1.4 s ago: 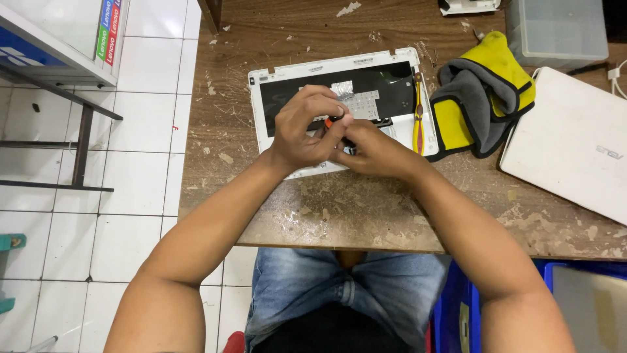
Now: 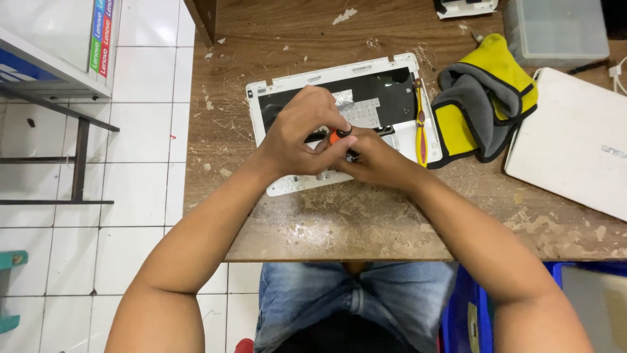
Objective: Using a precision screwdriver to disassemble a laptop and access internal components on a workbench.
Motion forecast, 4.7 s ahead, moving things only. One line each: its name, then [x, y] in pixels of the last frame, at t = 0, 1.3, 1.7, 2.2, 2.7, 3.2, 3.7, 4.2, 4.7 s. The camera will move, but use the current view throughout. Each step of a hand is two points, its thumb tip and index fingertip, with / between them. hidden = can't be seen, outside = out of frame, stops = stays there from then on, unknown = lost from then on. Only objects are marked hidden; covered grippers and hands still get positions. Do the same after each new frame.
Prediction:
right hand: [321, 162]/[327, 163] [335, 156]/[333, 152] [325, 155]/[326, 151] [324, 162]/[327, 154] [324, 158]/[335, 161] [327, 161]/[333, 161] [327, 160]/[337, 164] stops

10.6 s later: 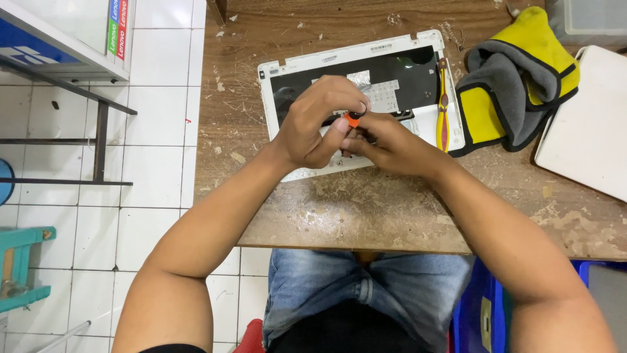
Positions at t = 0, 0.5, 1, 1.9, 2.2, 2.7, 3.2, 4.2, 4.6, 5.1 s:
left hand: [347, 122]/[365, 112] [331, 116]/[361, 113] [332, 115]/[357, 117] [332, 115]/[355, 118] stops
right hand: [346, 143]/[342, 142] [347, 144]/[337, 143] [343, 148]/[331, 128] [344, 141]/[338, 121] [349, 132]/[341, 130] [345, 133]/[348, 125] [342, 137]/[352, 122] [343, 137]/[351, 122] [343, 135]/[352, 127] [340, 133]/[353, 129]

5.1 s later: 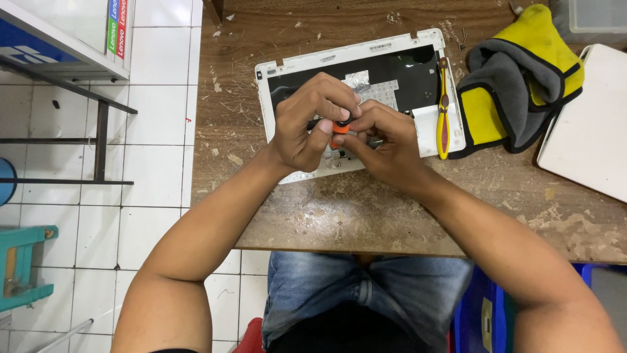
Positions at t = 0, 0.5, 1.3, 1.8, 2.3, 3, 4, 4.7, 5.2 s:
left hand: [328, 120]/[348, 121] [328, 121]/[350, 120] [367, 123]/[354, 116] [353, 113]/[355, 115] [342, 114]/[350, 119] [362, 121]/[351, 108] [356, 124]/[355, 114] [363, 116]/[350, 108] [364, 117]/[348, 109]
right hand: [337, 135]/[350, 131] [337, 138]/[350, 125] [338, 126]/[345, 121] [337, 135]/[348, 125] [339, 137]/[338, 124] [340, 132]/[347, 127] [339, 138]/[328, 126] [341, 140]/[339, 132] [338, 148]/[343, 140]

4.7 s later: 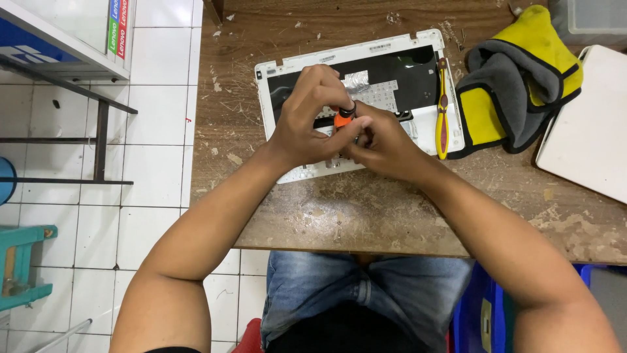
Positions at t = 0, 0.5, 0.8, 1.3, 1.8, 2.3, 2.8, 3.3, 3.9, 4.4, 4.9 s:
left hand: [362, 116]/[349, 108] [362, 116]/[347, 108] [338, 114]/[346, 113] [348, 117]/[352, 114] [352, 114]/[356, 111] [361, 121]/[367, 114] [354, 124]/[357, 118] [350, 127]/[356, 119] [353, 124]/[358, 119] [354, 124]/[363, 114] [362, 130]/[351, 115]
right hand: [340, 139]/[338, 132] [337, 148]/[342, 140] [339, 144]/[339, 155] [335, 152]/[322, 137] [335, 152]/[322, 139] [331, 148]/[339, 145] [334, 147]/[343, 145] [335, 149]/[339, 151] [333, 148]/[339, 148] [336, 148]/[348, 151] [331, 147]/[339, 152]

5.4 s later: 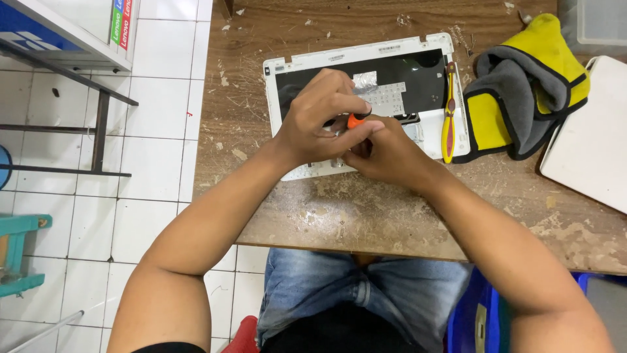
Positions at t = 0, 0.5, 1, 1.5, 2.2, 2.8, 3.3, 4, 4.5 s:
orange and black precision screwdriver: [355, 122] [350, 120] [347, 121] stops
left hand: [377, 120]/[371, 111] [359, 120]/[363, 111] [354, 123]/[360, 115] [356, 124]/[357, 117] [358, 129]/[356, 118] [350, 131]/[354, 118] [350, 131]/[352, 119] stops
right hand: [345, 151]/[354, 151] [352, 139]/[342, 144] [347, 146]/[344, 145] [342, 149]/[334, 128] [353, 140]/[344, 136] [347, 144]/[341, 128] [344, 154]/[337, 129] [346, 142]/[342, 145] [347, 142]/[340, 147]

